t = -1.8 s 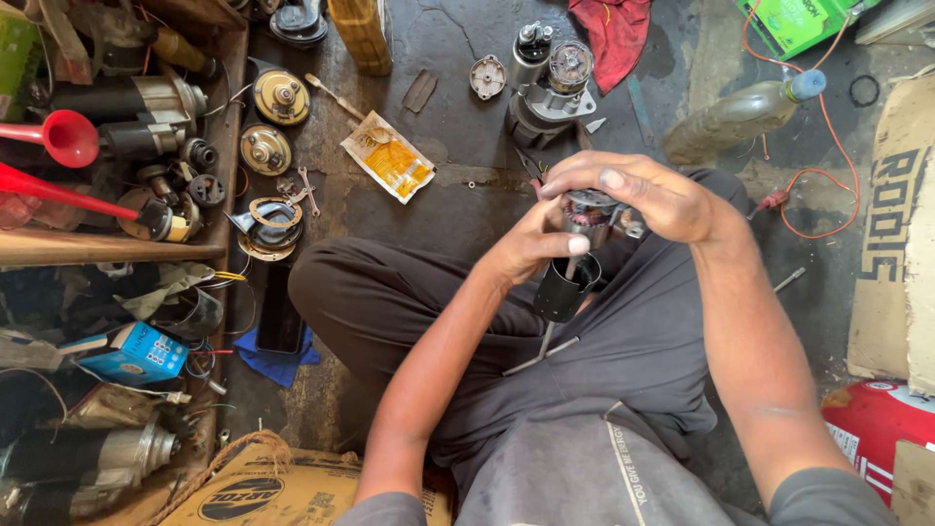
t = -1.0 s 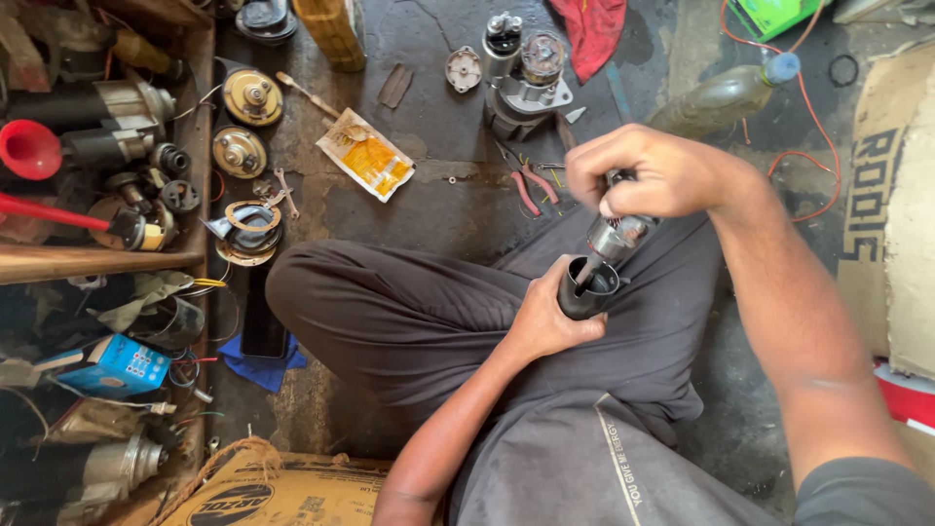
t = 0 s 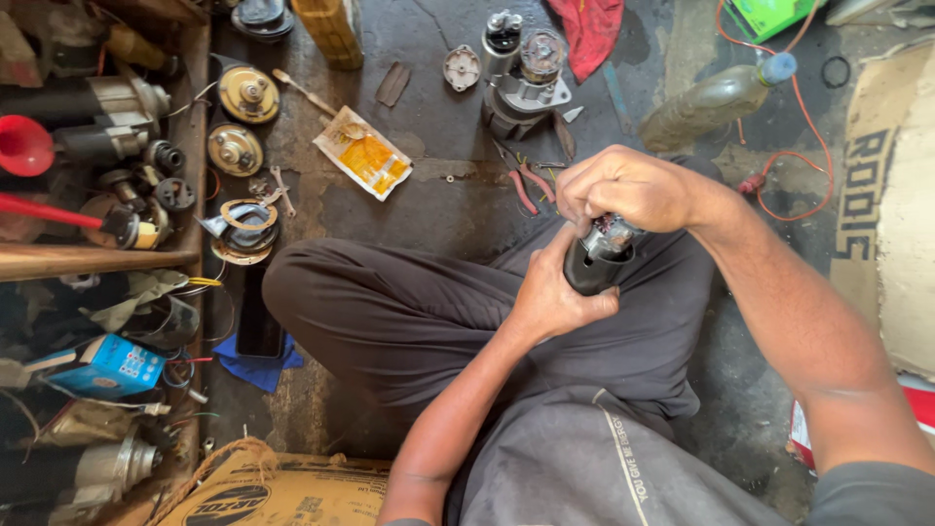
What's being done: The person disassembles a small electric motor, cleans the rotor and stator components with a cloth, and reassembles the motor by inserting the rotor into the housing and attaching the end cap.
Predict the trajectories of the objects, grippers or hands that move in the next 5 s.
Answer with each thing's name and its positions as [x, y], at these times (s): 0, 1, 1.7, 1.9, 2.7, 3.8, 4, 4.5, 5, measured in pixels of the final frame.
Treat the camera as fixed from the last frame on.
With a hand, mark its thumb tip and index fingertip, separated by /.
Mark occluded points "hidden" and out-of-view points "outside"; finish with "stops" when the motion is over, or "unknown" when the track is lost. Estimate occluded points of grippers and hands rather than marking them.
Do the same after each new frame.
black cylindrical motor housing: [592, 266] [595, 244] [589, 236] [593, 235] [600, 238] [605, 227] [602, 223] [588, 216] [600, 228]
rotor with brush plate: [611, 238] [613, 222] [606, 219] [609, 218] [617, 217] [611, 215] [607, 212] [592, 193] [599, 206]
left hand: [618, 291]/[598, 233] [620, 261]/[594, 214] [612, 258]/[593, 209] [616, 253]/[596, 204] [620, 258]/[600, 203] [627, 245]/[600, 198] [628, 242]/[590, 179] [628, 232]/[601, 157] [637, 237]/[608, 179]
right hand: [599, 209]/[593, 230] [597, 194]/[597, 211] [588, 189]/[590, 201] [591, 186]/[597, 195] [599, 187]/[609, 198] [570, 178]/[572, 200] [569, 172]/[558, 180] [612, 260]/[626, 183] [596, 271]/[626, 196]

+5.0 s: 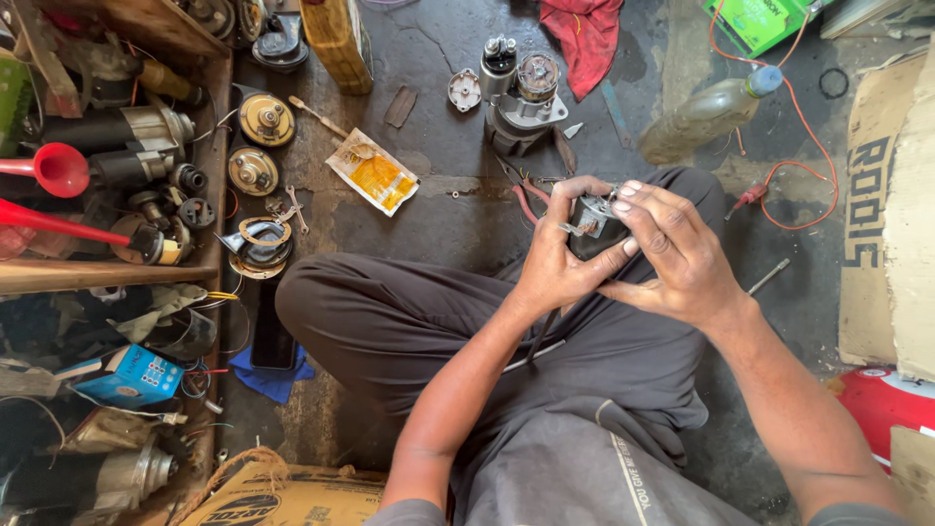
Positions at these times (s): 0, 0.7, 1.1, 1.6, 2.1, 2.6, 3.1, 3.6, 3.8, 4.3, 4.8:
black cylindrical motor housing: [596, 237] [501, 123] [526, 167] [567, 223] [581, 237] [571, 232] [530, 233] [511, 223] [515, 225] [519, 222] [526, 227]
rotor with brush plate: [596, 216] [474, 74] [514, 116] [557, 161] [594, 199] [600, 223] [544, 240] [527, 241] [532, 240] [533, 234] [547, 235]
silver motor end cap: [463, 91] [463, 91] [463, 91] [463, 91] [463, 91] [463, 91] [463, 91] hidden hidden hidden [639, 282]
T-handle socket wrench: [539, 339] [614, 261] [748, 283] [715, 235] [715, 235] [715, 235] hidden hidden hidden hidden hidden
left hand: [634, 246]/[604, 190] [476, 88]/[501, 78] [501, 136]/[544, 142] [558, 205]/[576, 180] [585, 218]/[581, 197] [549, 193]/[565, 207] [511, 198]/[534, 194] [493, 188]/[517, 201] [496, 187]/[512, 202] [498, 191]/[521, 193] [510, 193]/[524, 202]
right hand: [596, 279]/[620, 205] [630, 303]/[628, 292] [744, 318]/[745, 326] [565, 286]/[608, 166] [570, 281]/[618, 195] [566, 288]/[612, 236] [460, 150]/[440, 117] [434, 133]/[417, 111] [455, 177]/[437, 156] [540, 227]/[547, 196] [616, 291]/[642, 264]

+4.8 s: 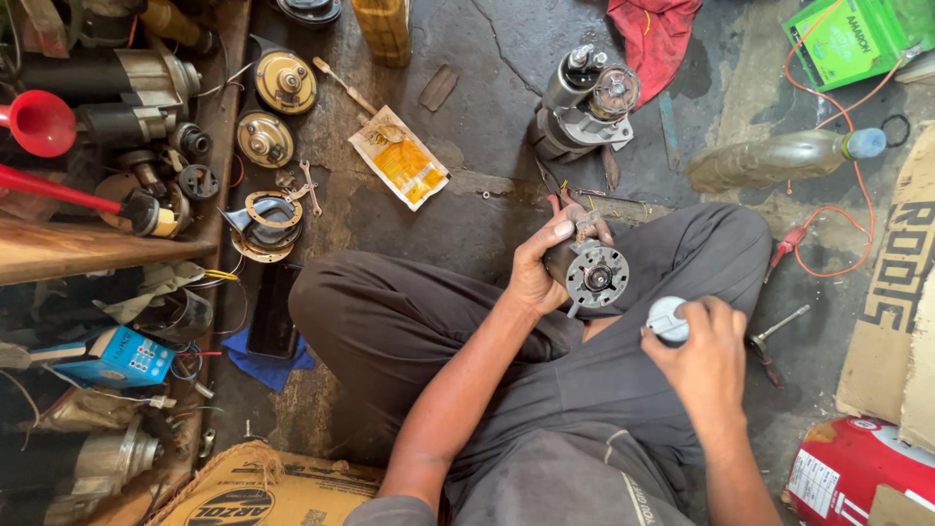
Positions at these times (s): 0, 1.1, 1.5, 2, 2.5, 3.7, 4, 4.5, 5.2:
rotor with brush plate: [596, 276] [622, 269] hidden hidden hidden hidden hidden hidden hidden
silver motor end cap: [668, 320] [662, 267] [632, 276] [632, 273] [628, 271] [628, 269] [626, 265] [620, 269] [629, 272]
left hand: [563, 225]/[575, 234] [579, 224]/[592, 225] [582, 227]/[595, 229] [582, 227]/[593, 228] [580, 230]/[591, 231] [590, 226]/[601, 226] [584, 222]/[597, 224] [586, 225]/[608, 230] [588, 228]/[599, 236]
right hand: [648, 331]/[680, 310] [658, 306]/[689, 255] [607, 308]/[652, 269] [604, 307]/[648, 267] [601, 309]/[638, 276] [600, 302]/[649, 267] [606, 301]/[643, 264] [607, 314]/[629, 270] [611, 320]/[639, 281]

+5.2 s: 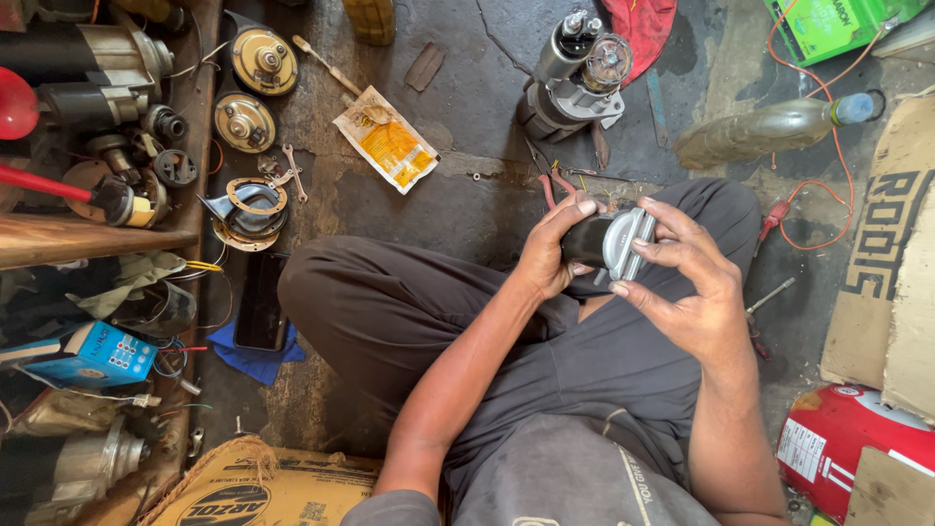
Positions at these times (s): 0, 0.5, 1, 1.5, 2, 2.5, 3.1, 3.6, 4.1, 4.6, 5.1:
black cylindrical motor housing: [587, 241] [578, 244] [567, 239] [568, 237] [572, 235] [579, 234] [604, 238] [673, 279] [694, 167] [637, 72] [636, 42]
silver motor end cap: [628, 244] [616, 247] [603, 240] [610, 241] [616, 238] [623, 237] [657, 236] [730, 272] [763, 155] [697, 52] [702, 3]
left hand: [585, 202]/[596, 210] [584, 204]/[601, 207] [575, 203]/[605, 205] [575, 202]/[600, 200] [571, 202]/[584, 198] [575, 201]/[583, 202] [594, 201]/[633, 214] [647, 279]/[664, 210] [626, 151]/[661, 94] [594, 66]/[651, 26] [594, 89]/[651, 78]
right hand: [613, 290]/[641, 250] [597, 292]/[625, 249] [584, 282]/[611, 246] [591, 283]/[624, 244] [581, 267]/[624, 245] [591, 265]/[633, 243] [624, 261]/[669, 239] [723, 317]/[743, 269] [766, 199]/[773, 152] [657, 101]/[706, 43] [674, 63]/outside

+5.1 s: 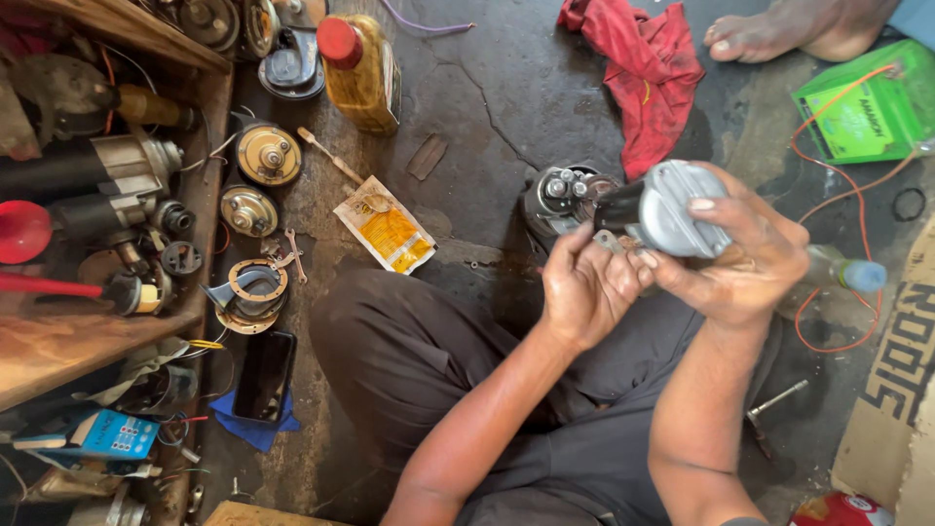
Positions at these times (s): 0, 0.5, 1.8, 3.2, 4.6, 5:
black cylindrical motor housing: [624, 206] [616, 201] [605, 194] [614, 194] [609, 215] [620, 209]
silver motor end cap: [684, 209] [670, 203] [651, 200] [650, 188] [640, 218] [651, 205]
starter drive housing with solenoid: [567, 202] [567, 202] [567, 202] [587, 197] [580, 200] [579, 193]
left hand: [586, 223]/[644, 224] [580, 237]/[617, 239] [533, 252]/[517, 234] [571, 222]/[586, 174] [568, 223]/[589, 168] [564, 218]/[598, 170]
right hand: [653, 260]/[704, 201] [629, 237]/[686, 197] [609, 233]/[662, 192] [605, 236]/[666, 183] [608, 246]/[620, 177] [604, 242]/[623, 173]

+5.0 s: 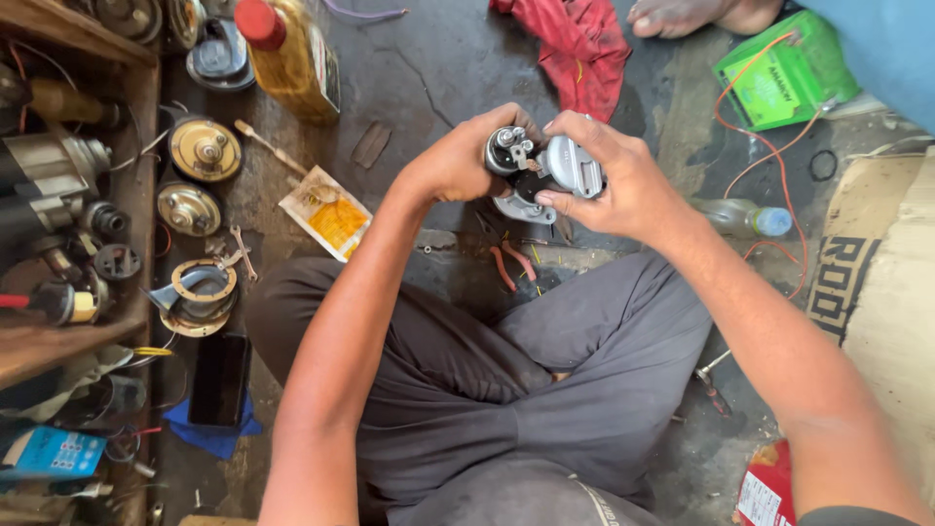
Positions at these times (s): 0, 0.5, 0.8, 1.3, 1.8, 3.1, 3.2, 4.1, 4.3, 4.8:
black cylindrical motor housing: [546, 171] [540, 178] [543, 186] [540, 185] [536, 194] [537, 194] [533, 202] [542, 194] [537, 193] [528, 217]
silver motor end cap: [574, 165] [569, 176] [569, 183] [564, 185] [560, 195] [566, 192] [558, 198] [555, 196] [546, 195] [545, 212]
starter drive housing with solenoid: [517, 167] [514, 169] [520, 171] [525, 171] [529, 176] [522, 181] [521, 184] [524, 188] [520, 183] [515, 187]
left hand: [505, 191]/[531, 142] [507, 197]/[531, 152] [515, 189]/[542, 143] [502, 109]/[529, 135] [503, 121]/[528, 142] [482, 145]/[513, 145] [477, 145]/[516, 146] [483, 146]/[517, 150] [483, 141]/[520, 146] [478, 136]/[520, 149]
right hand: [536, 205]/[545, 136] [536, 207]/[546, 142] [533, 207]/[552, 138] [525, 202]/[541, 139] [530, 201]/[551, 143] [529, 209]/[548, 159] [533, 215]/[552, 154] [546, 165]/[557, 162] [543, 160]/[557, 156] [527, 248]/[530, 163]

